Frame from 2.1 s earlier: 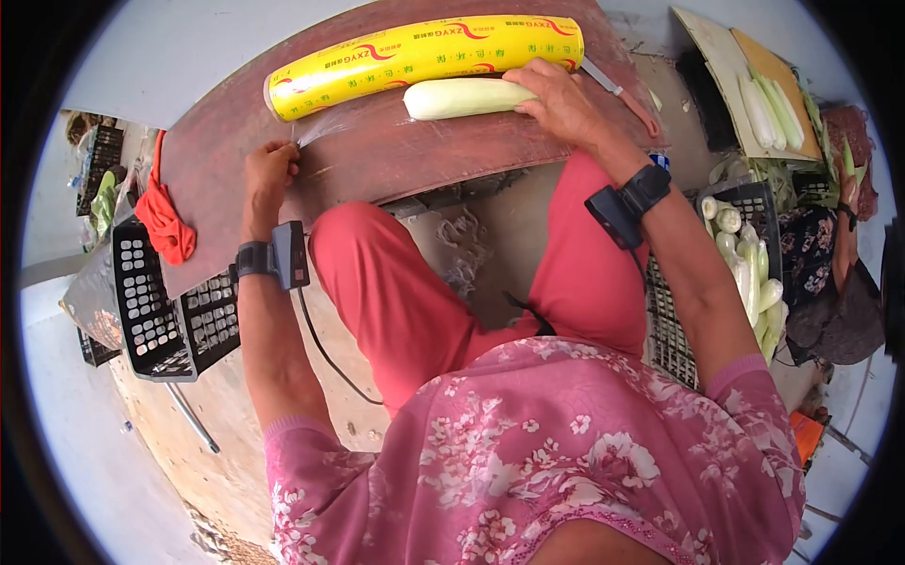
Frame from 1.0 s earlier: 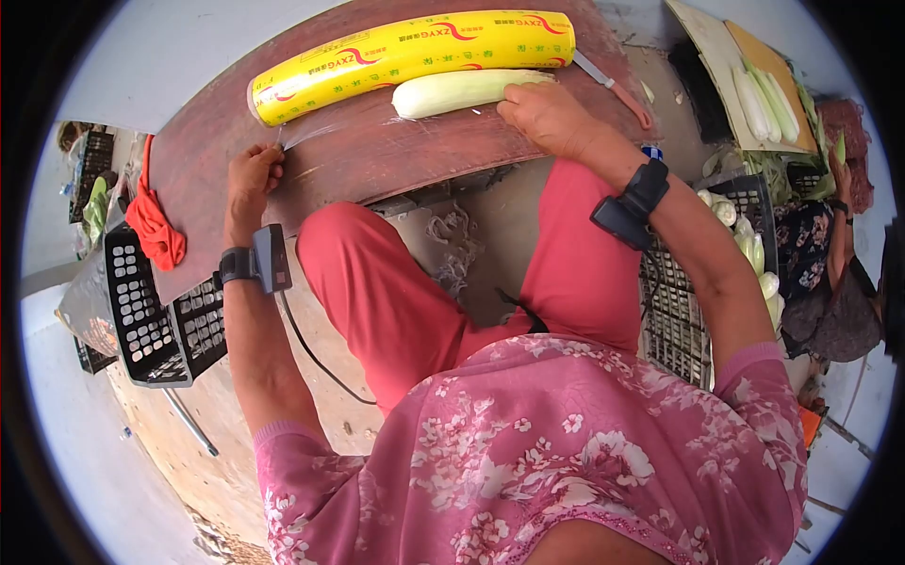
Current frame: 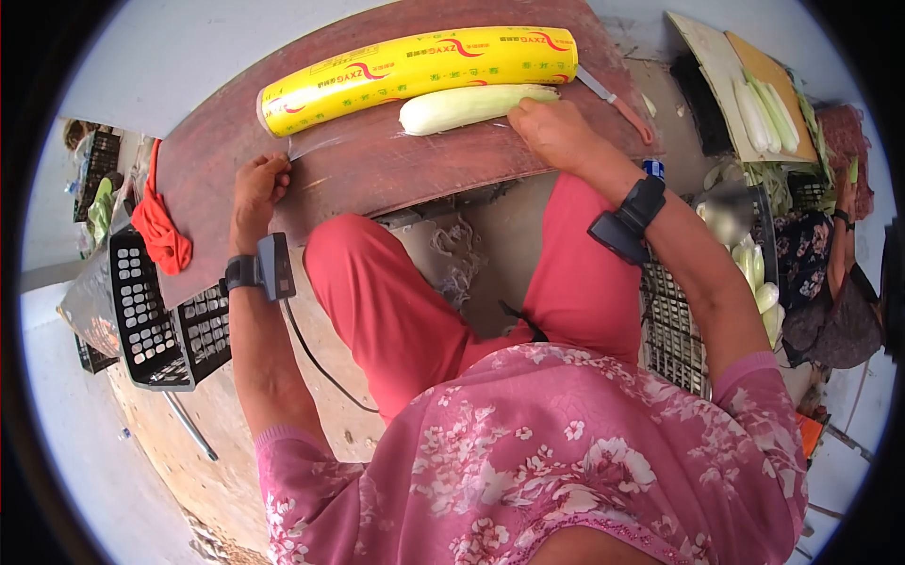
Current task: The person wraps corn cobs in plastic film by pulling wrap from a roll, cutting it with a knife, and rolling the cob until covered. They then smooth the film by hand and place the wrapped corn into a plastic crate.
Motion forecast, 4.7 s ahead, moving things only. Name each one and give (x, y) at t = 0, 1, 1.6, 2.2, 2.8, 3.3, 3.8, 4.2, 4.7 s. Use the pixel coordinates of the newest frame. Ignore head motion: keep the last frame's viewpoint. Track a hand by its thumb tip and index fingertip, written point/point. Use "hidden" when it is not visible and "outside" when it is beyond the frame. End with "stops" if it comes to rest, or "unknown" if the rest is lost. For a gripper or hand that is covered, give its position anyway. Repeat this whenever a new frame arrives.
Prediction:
left hand: (283, 157)/(286, 159) (478, 138)/(464, 93) (471, 117)/(464, 79) stops
right hand: (525, 130)/(523, 123) (530, 116)/(532, 112) (530, 100)/(528, 96) (533, 92)/(545, 77) (555, 110)/(563, 114) (569, 106)/(567, 109) (553, 107)/(563, 108) (570, 100)/(568, 108) (540, 111)/(543, 110)

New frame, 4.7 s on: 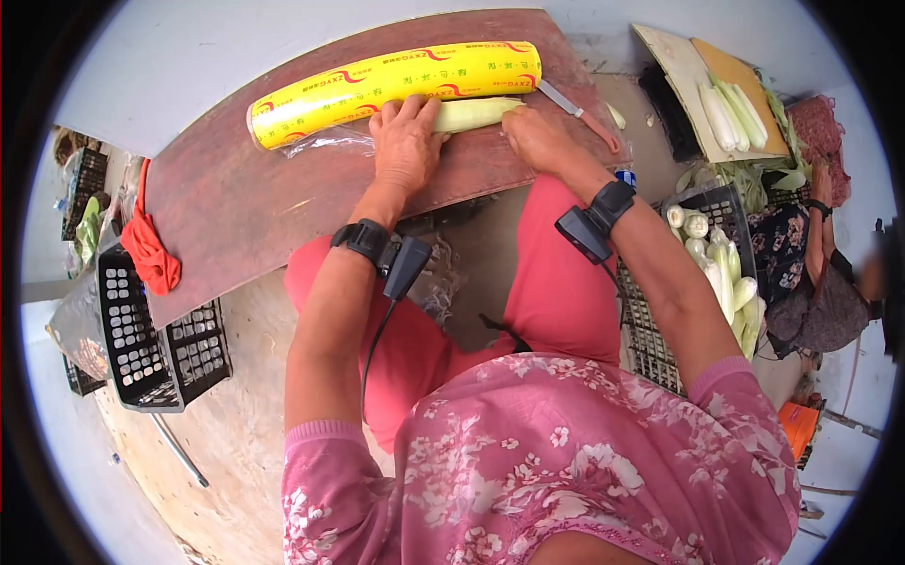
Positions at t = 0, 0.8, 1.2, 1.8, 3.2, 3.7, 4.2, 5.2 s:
right hand: (511, 128)/(513, 128) (514, 104)/(516, 107) (514, 101)/(516, 103) (520, 96)/(526, 84) (475, 136)/(464, 108) (488, 141)/(471, 114) (475, 139)/(464, 101) (452, 151)/(434, 116)

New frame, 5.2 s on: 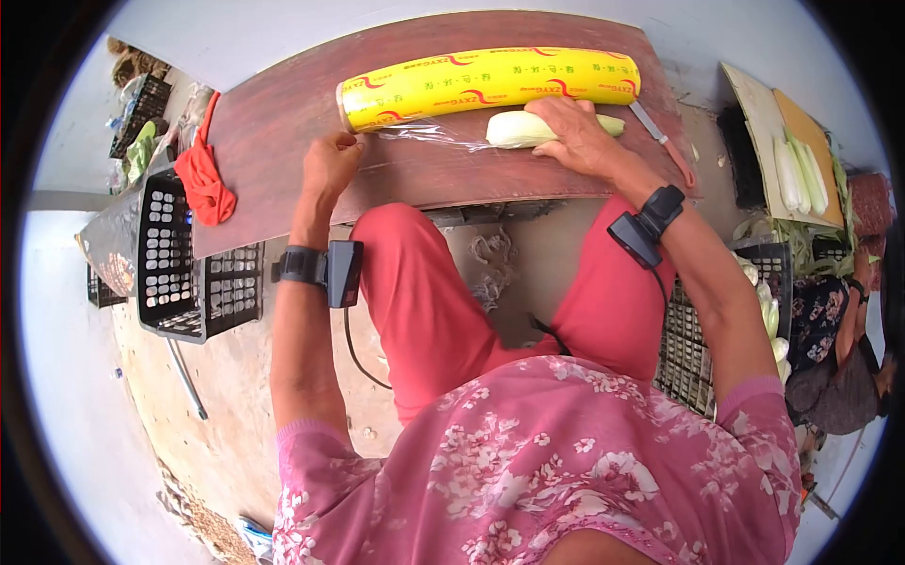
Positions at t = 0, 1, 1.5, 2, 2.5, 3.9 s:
left hand: (360, 143)/(356, 142) (369, 152)/(373, 158) (351, 160)/(356, 165) (337, 144)/(350, 139) (331, 128)/(345, 123) (330, 125)/(342, 122)
right hand: (540, 149)/(529, 111) (541, 151)/(528, 111) (540, 146)/(528, 105) (541, 144)/(533, 111) (549, 135)/(528, 106) (533, 114)/(532, 107)

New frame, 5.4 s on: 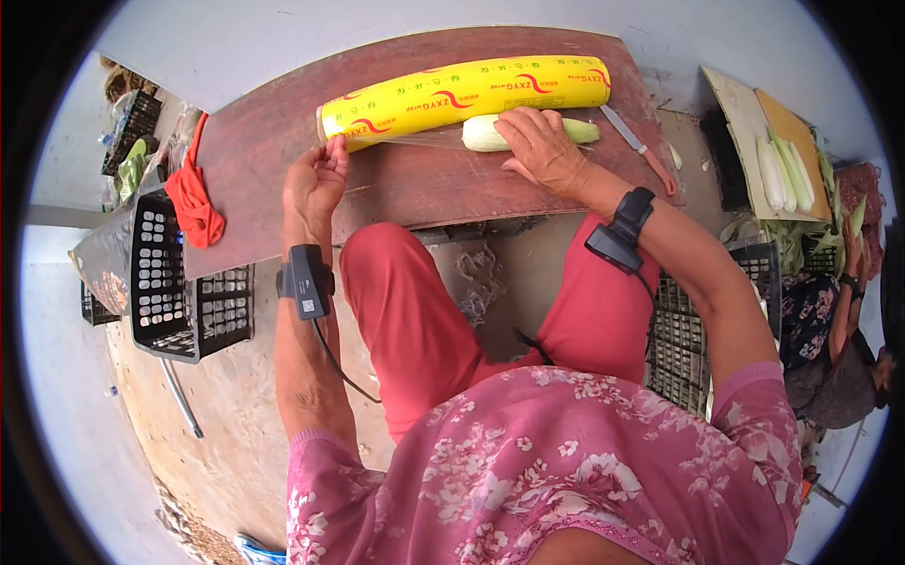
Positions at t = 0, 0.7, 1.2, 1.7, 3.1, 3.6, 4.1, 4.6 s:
left hand: (315, 147)/(329, 142) (316, 155)/(330, 150) (314, 149)/(326, 148) (309, 133)/(318, 130) (325, 194)/(326, 206) (446, 157)/(436, 143) (430, 174)/(432, 172) (432, 191)/(434, 187)
right hand: (512, 164)/(498, 123) (513, 157)/(506, 125) (514, 153)/(506, 125) (513, 154)/(499, 118) (525, 153)/(504, 120) (525, 153)/(503, 120) (522, 149)/(503, 119) (529, 152)/(505, 115)

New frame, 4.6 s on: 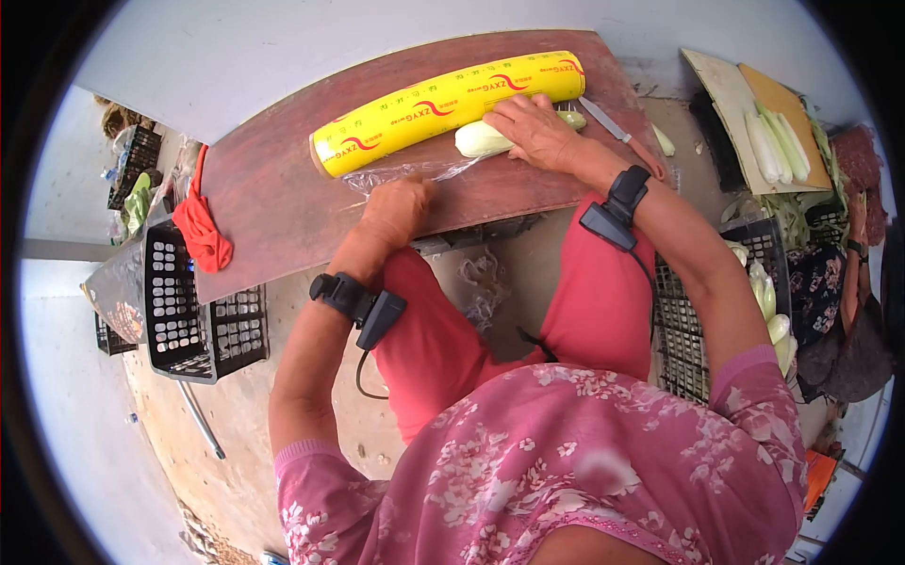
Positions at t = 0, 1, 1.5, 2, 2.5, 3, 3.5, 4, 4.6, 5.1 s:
knife with pink handle: (628, 138) (615, 128) (641, 139) (578, 154) (482, 164) (467, 170) (466, 169) (543, 152) (627, 140) (634, 142)
left hand: (424, 200)/(425, 196) (489, 159)/(480, 126) (482, 162)/(477, 127) (421, 131)/(413, 111) (394, 136)/(371, 111) (387, 137)/(374, 112) unknown
right hand: (514, 154)/(486, 121) (596, 115)/(596, 105) (640, 142)/(652, 142) (595, 160)/(589, 154) (498, 175)/(490, 171) (471, 192)/(470, 175) (472, 182)/(470, 172) (501, 232)/(497, 227) (640, 158)/(640, 140) (639, 150)/(644, 144)

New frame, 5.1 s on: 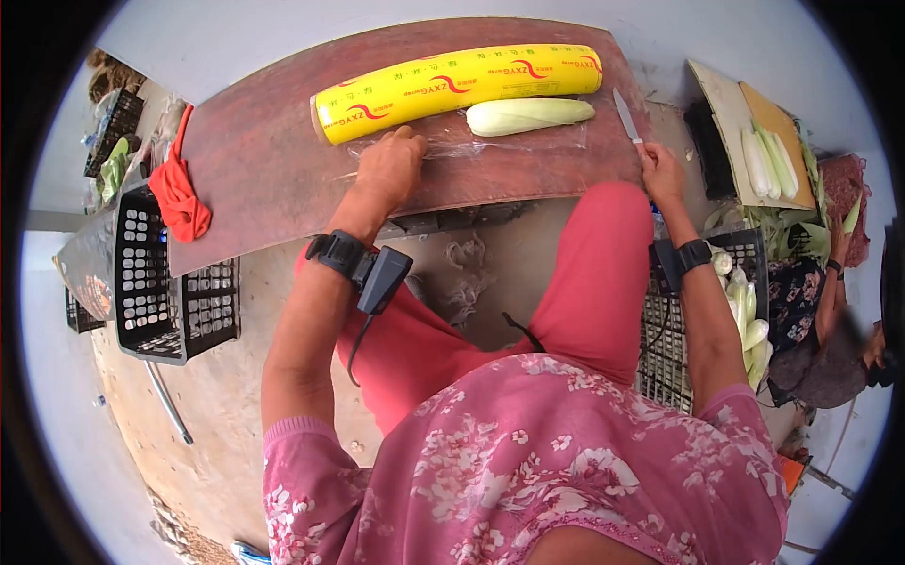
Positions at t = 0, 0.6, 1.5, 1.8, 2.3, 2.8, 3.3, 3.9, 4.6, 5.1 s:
left hand: (414, 158)/(414, 154) (400, 178)/(399, 177) (483, 149)/(483, 148) (485, 149)/(485, 144) (487, 131)/(490, 123) (476, 110)/(473, 106) (491, 114)/(483, 101) (488, 120)/(481, 114) stops
right hand: (642, 150)/(647, 144) (556, 137)/(546, 103) (583, 151)/(579, 138) (585, 143)/(584, 138) (591, 105)/(590, 104) (585, 86)/(587, 83) (581, 91)/(585, 88) (580, 91)/(585, 88) (583, 92)/(586, 87) (578, 98)/(582, 92)

